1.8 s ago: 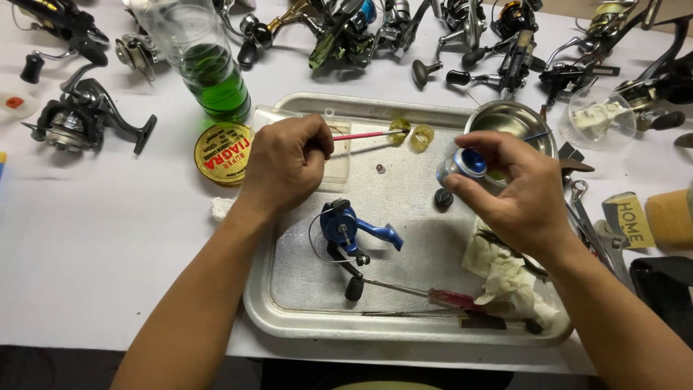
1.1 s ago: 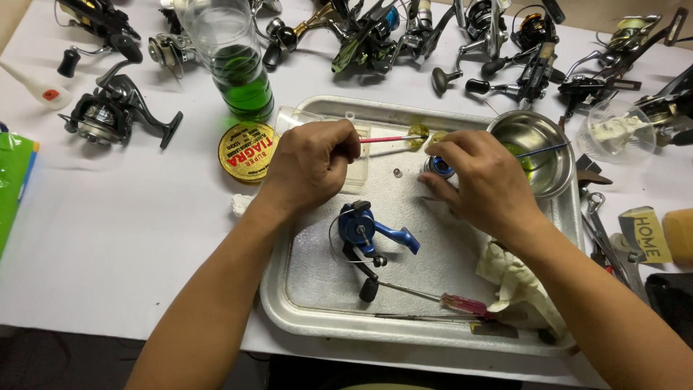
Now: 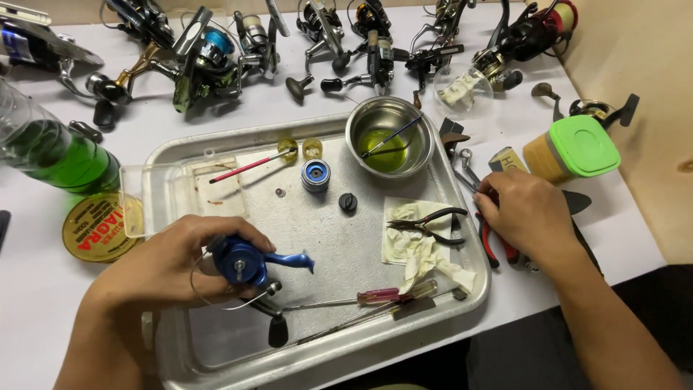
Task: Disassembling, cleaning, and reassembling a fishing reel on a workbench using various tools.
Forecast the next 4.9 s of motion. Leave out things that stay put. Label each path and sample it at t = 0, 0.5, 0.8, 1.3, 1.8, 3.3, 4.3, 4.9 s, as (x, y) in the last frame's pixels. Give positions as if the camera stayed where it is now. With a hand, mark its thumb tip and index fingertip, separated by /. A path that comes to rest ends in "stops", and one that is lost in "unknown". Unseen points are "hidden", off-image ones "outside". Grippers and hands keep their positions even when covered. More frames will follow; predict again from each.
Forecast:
blue reel body with crank handle: (258, 265) (271, 259) (273, 258) (269, 273) (271, 287) (266, 261) (239, 252) (246, 252)
blue reel rotor with bail wire: (238, 262) (256, 256) (261, 256) (267, 263) (267, 273) (256, 251) (255, 237) (263, 239)
steel offset ring wrench: (476, 186) (513, 194) (425, 236) (339, 257) (322, 251) (327, 236) (477, 181) (473, 213)
small metal rotor nut: (239, 265) (260, 258) (267, 256) (274, 266) (276, 280) (267, 253) hidden hidden
left hand: (255, 289)/(270, 257) (272, 288)/(272, 248) (276, 289)/(278, 251) (273, 300)/(283, 259) (269, 311)/(290, 274) (275, 286)/(279, 246) (276, 269)/(258, 224) (279, 271)/(263, 222)
right hand: (478, 198)/(487, 193) (509, 181)/(507, 174) (464, 235)/(450, 232) (370, 243)/(361, 239) (342, 233)/(337, 226) (342, 232)/(340, 230) (479, 194)/(483, 186) (419, 203)/(418, 195)

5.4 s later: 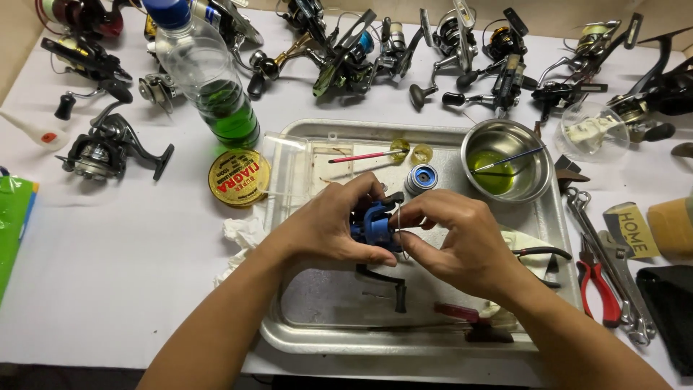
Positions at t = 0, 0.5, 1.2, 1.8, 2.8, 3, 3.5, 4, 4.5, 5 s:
blue reel body with crank handle: (362, 230) (361, 229) (361, 230) (362, 230) (363, 231) (363, 230) (363, 230) (362, 230) (349, 226) (357, 247)
blue reel rotor with bail wire: (379, 224) (381, 223) (382, 225) (382, 226) (384, 229) (383, 228) (384, 228) (384, 228) (369, 221) (378, 246)
left hand: (390, 263)/(378, 208) (395, 258)/(385, 202) (396, 260)/(387, 204) (398, 261)/(385, 205) (398, 264)/(386, 210) (398, 265)/(386, 209) (398, 262)/(385, 210) (398, 264)/(386, 211) (381, 255)/(371, 204) (381, 287)/(382, 232)
right hand: (397, 236)/(396, 225) (397, 228)/(400, 224) (396, 230)/(404, 225) (398, 229)/(405, 227) (399, 234)/(407, 230) (400, 232)/(405, 229) (399, 234)/(404, 227) (399, 232)/(404, 227) (426, 224)/(428, 221) (408, 208)/(416, 210)

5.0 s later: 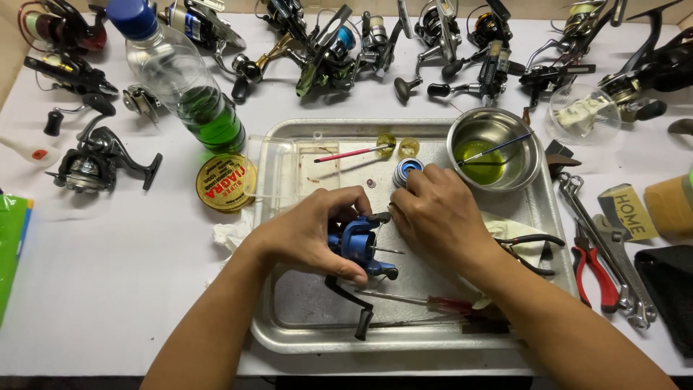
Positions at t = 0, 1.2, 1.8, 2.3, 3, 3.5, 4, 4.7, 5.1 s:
blue reel body with crank handle: (340, 245) (355, 232) (358, 226) (357, 226) (352, 201) (315, 162) (328, 170) (379, 212) (370, 214)
blue reel rotor with bail wire: (361, 243) (383, 226) (387, 222) (389, 222) (457, 162) (380, 226) (357, 223) (367, 233) hidden
left hand: (364, 284)/(365, 229) (374, 263)/(370, 207) (377, 254)/(374, 202) (377, 256)/(373, 204) (349, 214)/(341, 168) (276, 146)/(298, 126) (294, 157)/(314, 133) (355, 193)/(371, 188) (369, 232)/(390, 181)
right hand: (394, 203)/(403, 205) (375, 243)/(383, 209) (382, 239)/(391, 208) (387, 236)/(396, 209) (448, 171)/(461, 152) (378, 243)/(376, 212) (370, 239)/(368, 204) (405, 225)/(391, 256) (395, 243)/(391, 254)

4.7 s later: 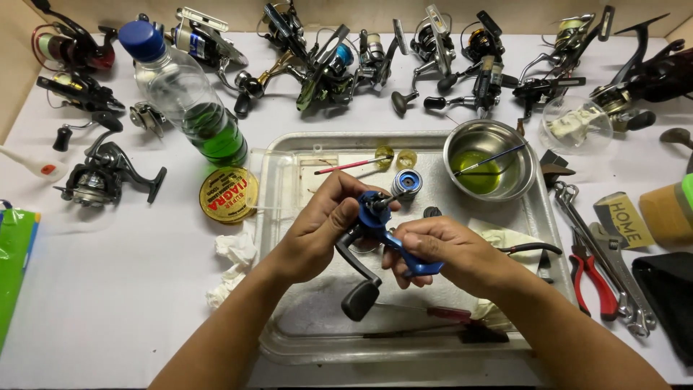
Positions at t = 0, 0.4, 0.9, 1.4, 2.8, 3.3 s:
blue reel body with crank handle: (378, 222) (369, 224) (377, 225) (386, 228) (392, 217) (393, 219)
left hand: (354, 204)/(370, 199) (369, 242)/(388, 192) (384, 244)/(369, 210) (389, 245)/(377, 203) (386, 227)/(371, 219) (387, 231)/(374, 220)
right hand: (403, 235)/(390, 265) (394, 252)/(390, 264) (399, 215)/(385, 197) (391, 228)/(389, 207) (401, 221)/(399, 209) (408, 223)/(413, 182)

